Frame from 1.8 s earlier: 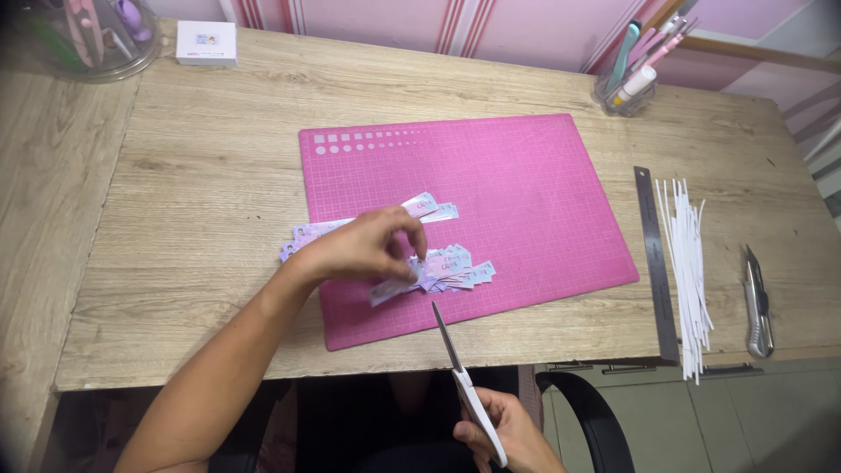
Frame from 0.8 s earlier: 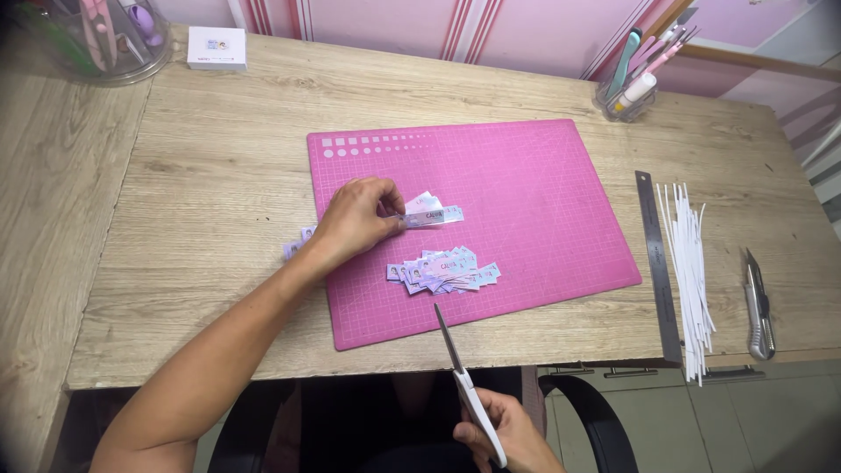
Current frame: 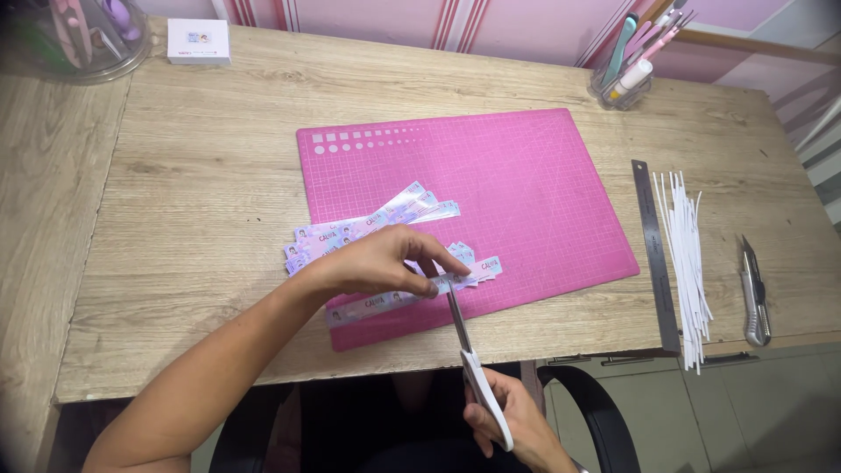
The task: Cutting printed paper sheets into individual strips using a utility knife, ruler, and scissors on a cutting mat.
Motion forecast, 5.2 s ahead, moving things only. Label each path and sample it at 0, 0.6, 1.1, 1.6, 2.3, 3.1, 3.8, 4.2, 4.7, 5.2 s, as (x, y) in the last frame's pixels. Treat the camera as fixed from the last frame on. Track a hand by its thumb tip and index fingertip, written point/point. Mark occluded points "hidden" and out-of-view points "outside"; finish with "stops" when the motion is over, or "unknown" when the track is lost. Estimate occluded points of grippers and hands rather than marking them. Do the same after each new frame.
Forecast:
white-handled scissors: (470, 359) (469, 358) (468, 356) (468, 357) (468, 357) (471, 366) (462, 369) (459, 370) (467, 372) (563, 277)
long printed label strip: (410, 294) (410, 298) (410, 298) (410, 298) (411, 299) (366, 289) (409, 301) (422, 303) (427, 286) (448, 305)
left hand: (432, 294)/(466, 275) (432, 297)/(466, 280) (432, 299)/(465, 280) (431, 300)/(464, 281) (433, 301)/(465, 282) (415, 279)/(423, 245) (430, 291)/(451, 273) (421, 304)/(458, 289) (421, 286)/(451, 277) (440, 307)/(459, 285)
right hand: (464, 410)/(473, 411) (464, 410)/(475, 412) (460, 408)/(476, 411) (463, 409)/(476, 411) (463, 410)/(476, 412) (464, 417)/(483, 424) (462, 426)/(468, 418) (456, 427)/(470, 419) (462, 427)/(472, 421) (503, 296)/(509, 284)

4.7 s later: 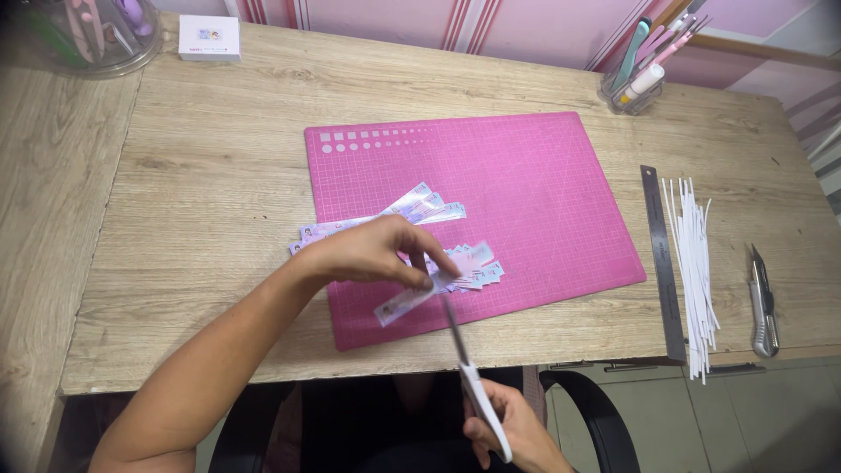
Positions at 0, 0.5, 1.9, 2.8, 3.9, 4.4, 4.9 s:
white-handled scissors: (469, 372) (569, 279) (600, 280) (597, 271) (592, 280) (558, 301) (563, 293)
long printed label strip: (431, 285) (452, 305) (478, 295) (479, 289) (461, 304) (444, 319) (457, 306)
left hand: (425, 285)/(456, 276) (443, 306)/(463, 285) (458, 305)/(483, 307) (466, 297)/(480, 268) (459, 322)/(472, 287) (426, 294)/(426, 287) (436, 322)/(428, 304)
right hand: (463, 427)/(473, 421) (507, 297)/(514, 285) (520, 280)/(537, 268) (523, 276)/(541, 269) (524, 293)/(530, 284) (503, 323)/(505, 313) (506, 309)/(508, 304)

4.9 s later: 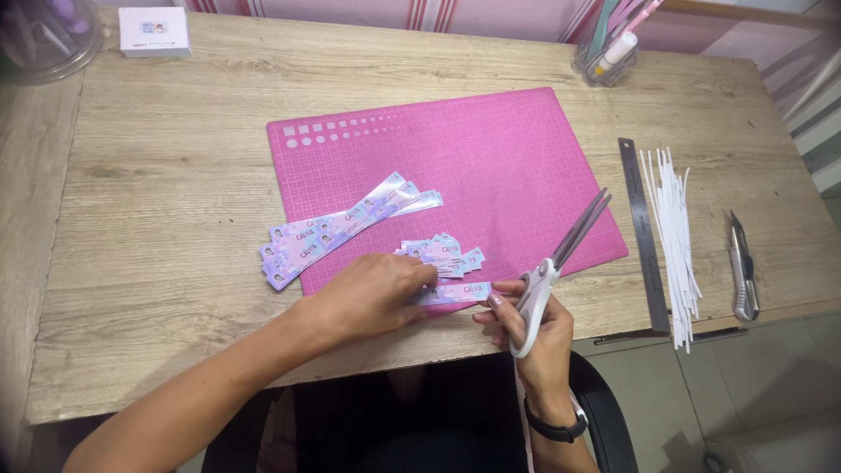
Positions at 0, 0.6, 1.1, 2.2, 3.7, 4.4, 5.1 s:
white-handled scissors: (545, 273) (631, 270) (593, 325) (552, 339) (485, 353) (521, 349) (527, 342)
long printed label strip: (440, 294) (503, 277) (507, 272) (497, 275) (463, 290) (392, 259) hidden
printed label strip: hidden (403, 283) hidden hidden (383, 298) stops
left hand: (421, 312)/(411, 294) (415, 300)/(409, 274) (543, 267)/(549, 260) (539, 271)/(548, 264) (452, 298)/(487, 285) (371, 254)/(405, 261) (445, 253)/(468, 246)
right hand: (490, 294)/(491, 289) (565, 286)/(570, 275) (580, 364)/(551, 361) (527, 373)/(538, 391) (472, 402)/(494, 403) (498, 392)/(515, 396) (500, 383)/(519, 389)

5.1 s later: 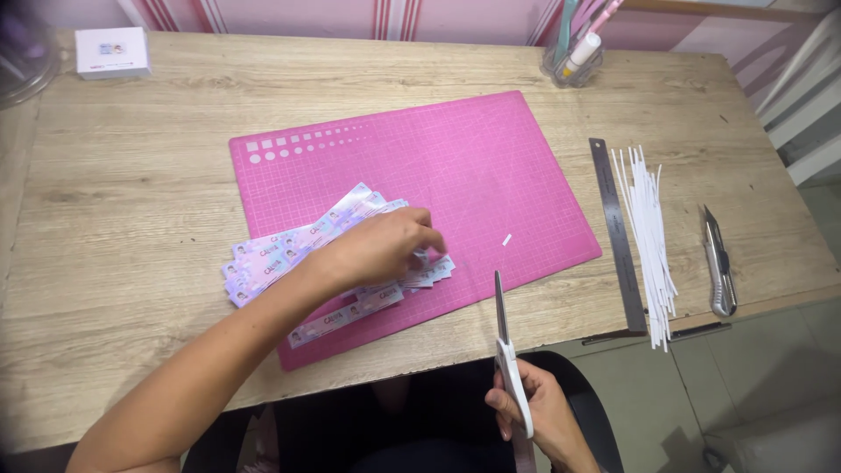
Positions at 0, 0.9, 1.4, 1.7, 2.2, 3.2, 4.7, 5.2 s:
white-handled scissors: (506, 349) (518, 337) (513, 286) (443, 252) (501, 271) (510, 252) (436, 375) (434, 375)
printed label strip: (347, 315) (347, 315) (347, 315) (347, 315) (347, 315) (347, 315) (380, 308) (374, 324)
small printed label piece: hidden (386, 271) (362, 285) (358, 301) (421, 330) (421, 292) hidden hidden
left hand: (418, 265)/(441, 256) (409, 259)/(409, 255) (360, 272)/(375, 269) (352, 291)/(372, 276) (362, 300)/(360, 271) (337, 301)/(324, 298) (379, 315)/(408, 295) (380, 324)/(413, 304)
right hand: (480, 394)/(500, 398) (489, 377)/(505, 379) (472, 333)/(487, 332) (404, 309)/(426, 300) (436, 317)/(464, 309) (448, 294)/(464, 287) (433, 433)/(455, 422) (425, 430)/(458, 419)

